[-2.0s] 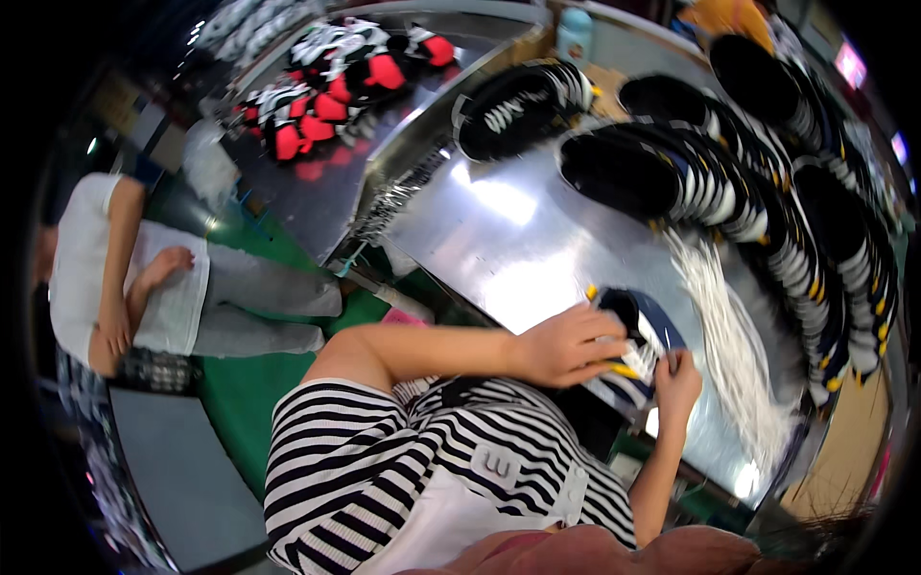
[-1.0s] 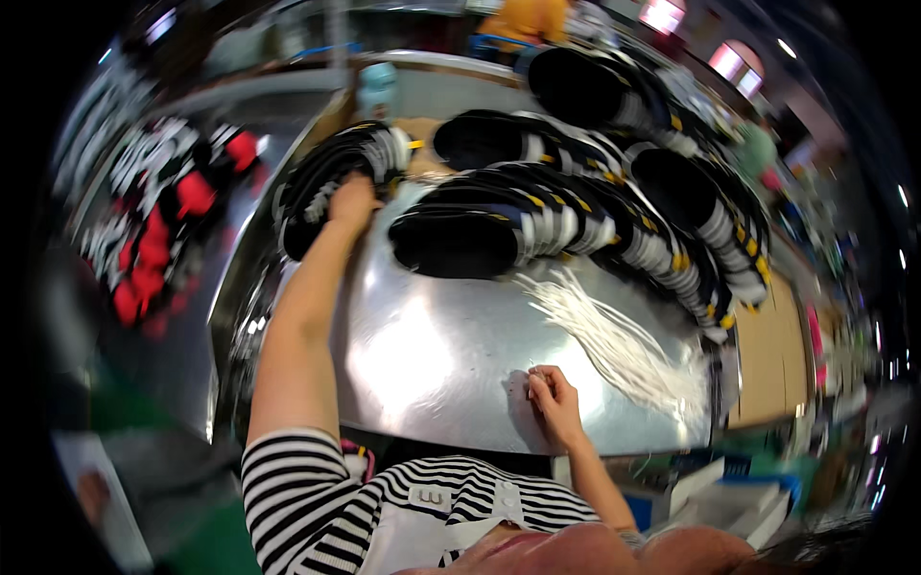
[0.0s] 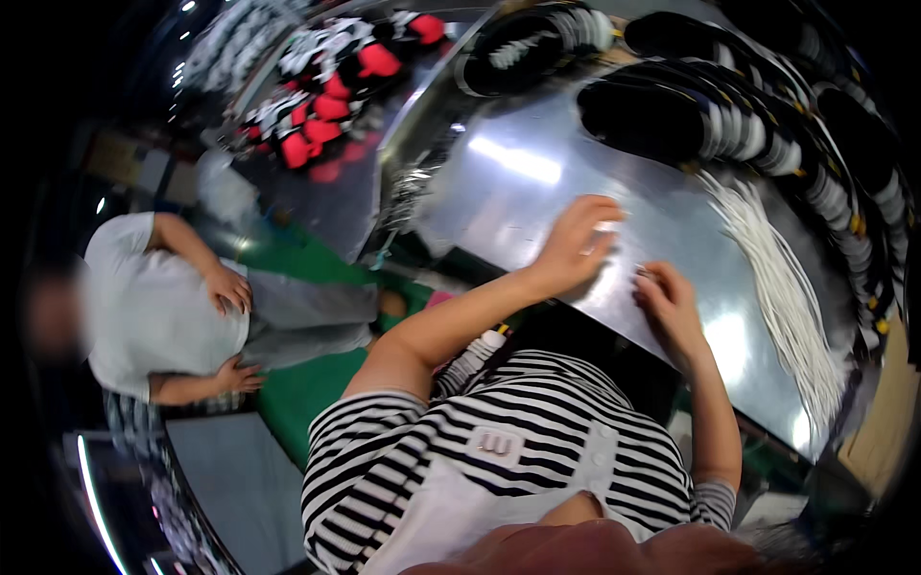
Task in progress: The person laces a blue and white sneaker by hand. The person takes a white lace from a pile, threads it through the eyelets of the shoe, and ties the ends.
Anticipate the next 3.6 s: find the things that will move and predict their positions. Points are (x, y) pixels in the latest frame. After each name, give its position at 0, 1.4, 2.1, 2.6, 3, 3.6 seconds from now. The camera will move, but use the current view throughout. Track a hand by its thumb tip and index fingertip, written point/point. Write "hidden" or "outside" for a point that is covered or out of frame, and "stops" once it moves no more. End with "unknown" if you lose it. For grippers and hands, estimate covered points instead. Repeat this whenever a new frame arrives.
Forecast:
small lacing awl: (642, 273) hidden (688, 309) (716, 372) hidden hidden
left hand: (603, 241)/(609, 218) (678, 271)/(685, 270) (668, 262)/(677, 253) (671, 277)/(680, 269) stops
right hand: (636, 282)/(632, 278) (677, 323)/(677, 320) (680, 315)/(680, 310) (709, 373)/(708, 371) (846, 518)/(850, 513) unknown

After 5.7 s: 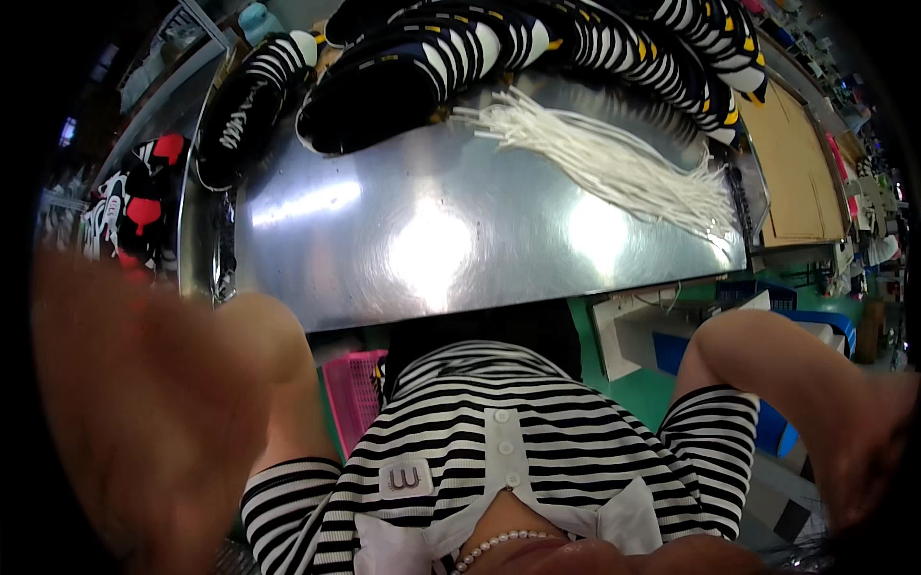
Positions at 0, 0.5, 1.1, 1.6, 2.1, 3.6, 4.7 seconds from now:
navy and white sneaker upper: (368, 105) (367, 112) (392, 142) (432, 237) (426, 244) (438, 234) (454, 192)
white shoelace: hidden (545, 98) (619, 84) (690, 359) (487, 256) (483, 273) (494, 235)
small lacing awl: hidden hidden (613, 16) (558, 116) (506, 216) (491, 223) hidden

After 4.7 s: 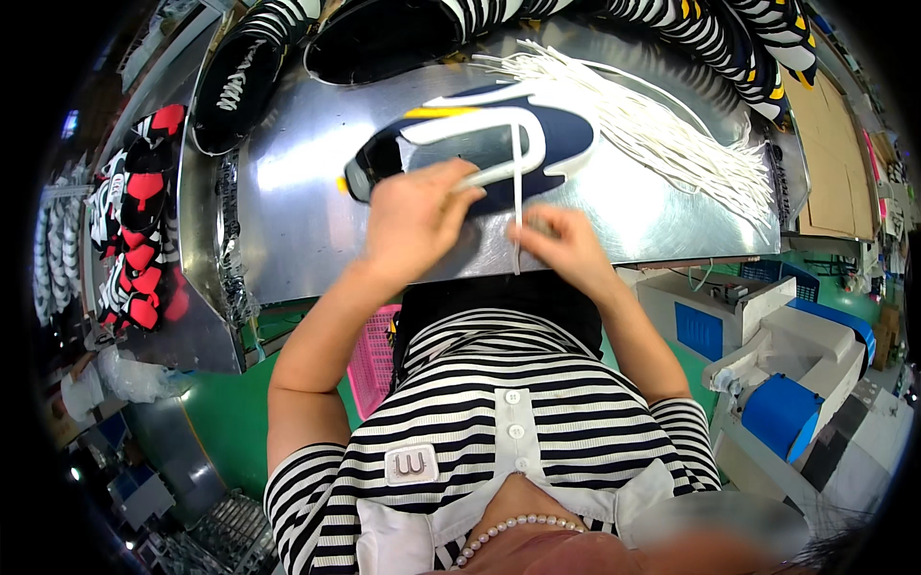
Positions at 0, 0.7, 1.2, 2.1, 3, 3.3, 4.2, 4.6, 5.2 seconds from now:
navy and white sneaker upper: (472, 147) (464, 184) (463, 177) (476, 198) (423, 179) (425, 180) (499, 192) (490, 162) (490, 162)
white shoelace: (517, 194) (529, 217) (517, 217) (512, 199) (500, 248) (498, 250) (341, 192) (505, 158) (526, 169)
small lacing awl: hidden (538, 164) (533, 186) hidden (568, 157) (569, 157) (625, 177) (627, 175) (690, 221)
left hand: (481, 193)/(471, 177) (475, 208)/(470, 178) (498, 189)/(481, 190) (480, 227)/(496, 210) (492, 203)/(491, 213) (492, 212)/(490, 220) (230, 213)/(228, 212) (467, 161)/(466, 147) (489, 163)/(485, 154)
right hand: (516, 238)/(526, 245) (508, 171)/(506, 162) (528, 192)/(536, 183) (521, 229)/(533, 213) (526, 165)/(550, 144) (526, 168)/(552, 148) (582, 175)/(599, 168) (583, 168)/(602, 153) (613, 197)/(609, 180)

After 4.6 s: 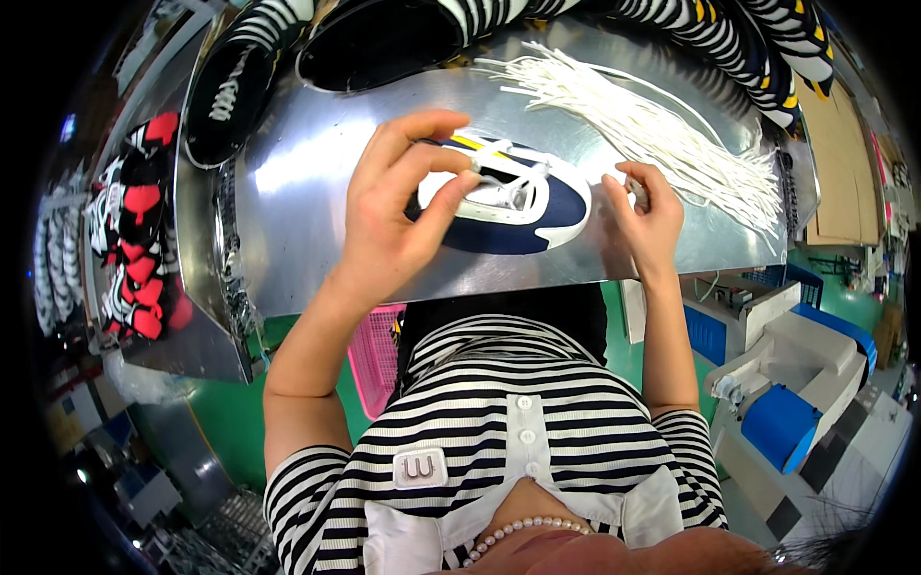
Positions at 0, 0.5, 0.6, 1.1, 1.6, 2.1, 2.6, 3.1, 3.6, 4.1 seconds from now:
navy and white sneaker upper: (497, 194) (497, 194) (497, 194) (472, 202) (477, 197) (483, 206) (480, 221) (474, 218) (475, 216) (485, 220)
white shoelace: (511, 184) (533, 194) (549, 238) (512, 225) (516, 226) (515, 238) (517, 242) (514, 239) (511, 235) (528, 235)
small lacing awl: (636, 191) (701, 255) (588, 198) (540, 186) (551, 204) (512, 201) (543, 205) (537, 214) (507, 212) (567, 176)
left hand: (471, 187)/(469, 173) (494, 184)/(490, 175) (525, 188)/(523, 175) (495, 160)/(494, 184) (501, 194)/(487, 184) (500, 210)/(502, 214) (485, 211)/(493, 235) (484, 209)/(491, 230) (489, 215)/(496, 219) (496, 225)/(495, 220)
right hand: (591, 184)/(611, 166) (623, 226)/(620, 208) (568, 200)/(563, 185) (510, 192)/(524, 163) (532, 204)/(544, 195) (514, 205)/(526, 185) (542, 212)/(543, 196) (532, 222)/(538, 213) (512, 220)/(522, 215) (570, 165)/(562, 163)

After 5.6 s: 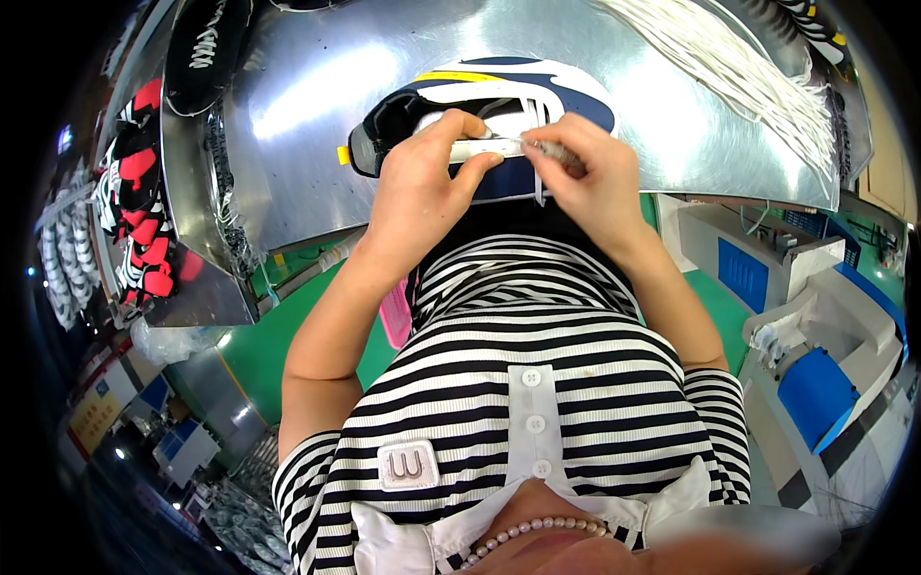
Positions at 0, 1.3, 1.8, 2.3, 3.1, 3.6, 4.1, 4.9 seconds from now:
navy and white sneaker upper: (482, 126) (482, 130) (474, 137) (473, 149) (470, 151) (472, 123) (488, 110) (496, 109)
white shoelace: (534, 124) (529, 143) (522, 194) (528, 163) (518, 176) (519, 124) (531, 109) (556, 107)
small lacing awl: (550, 149) (581, 168) (529, 150) (547, 94) (533, 135) (580, 116) (616, 139) (605, 100)
left hand: (490, 158)/(477, 133) (503, 175)/(489, 142) (505, 195)/(492, 186) (504, 184)/(463, 119) (479, 144)/(453, 104) (471, 118)/(447, 78) (505, 161)/(487, 112) (525, 139)/(521, 113)
right hand: (526, 162)/(525, 136) (560, 168)/(571, 149) (515, 163)/(507, 143) (514, 89)/(514, 71) (527, 148)/(540, 131) (550, 124)/(567, 103) (584, 132)/(587, 141) (569, 101)/(570, 85)

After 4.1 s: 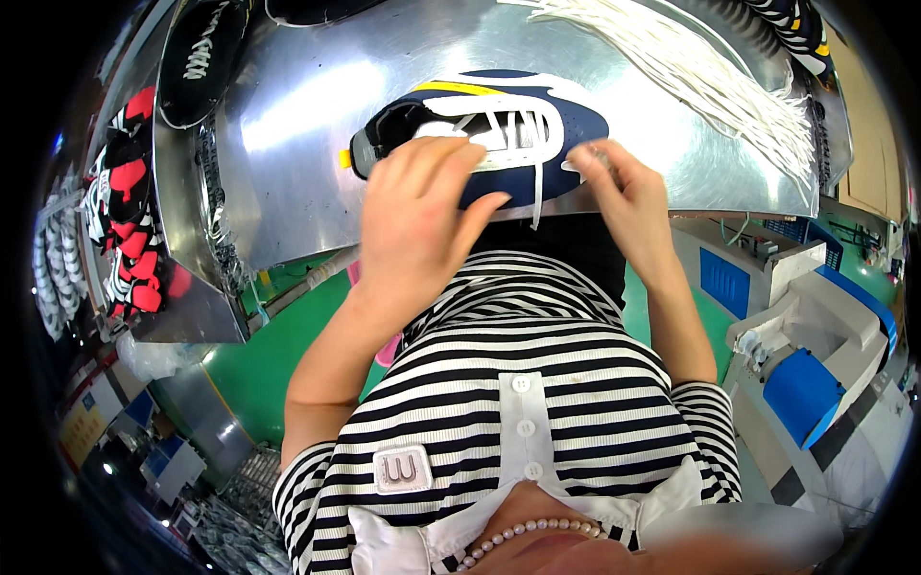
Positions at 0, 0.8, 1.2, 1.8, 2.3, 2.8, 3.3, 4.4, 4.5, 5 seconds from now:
navy and white sneaker upper: (482, 135) (488, 133) (487, 134) (502, 126) (496, 135) (472, 148) (504, 153) (480, 145) (481, 145) (495, 150)
white shoelace: (524, 135) (546, 132) (541, 132) (559, 130) (529, 146) (514, 184) (544, 164) (531, 166) (523, 173) (536, 169)
small lacing awl: (602, 161) (592, 124) (582, 130) (567, 177) (603, 199) (534, 154) (660, 89) (539, 143) (544, 142) (573, 136)
left hand: (497, 185)/(481, 138) (516, 162)/(511, 136) (529, 164)/(509, 140) (531, 163)/(509, 145) (515, 181)/(510, 170) (499, 188)/(499, 184) (518, 187)/(513, 144) (510, 147)/(492, 107) (505, 150)/(497, 109) (510, 143)/(491, 96)
right hand: (572, 155)/(574, 162) (558, 126)/(560, 110) (550, 121)/(559, 108) (563, 184)/(571, 180) (591, 185)/(609, 165) (528, 166)/(530, 149) (640, 84)/(627, 69) (544, 152)/(553, 145) (530, 146)/(538, 138) (554, 133)/(559, 122)

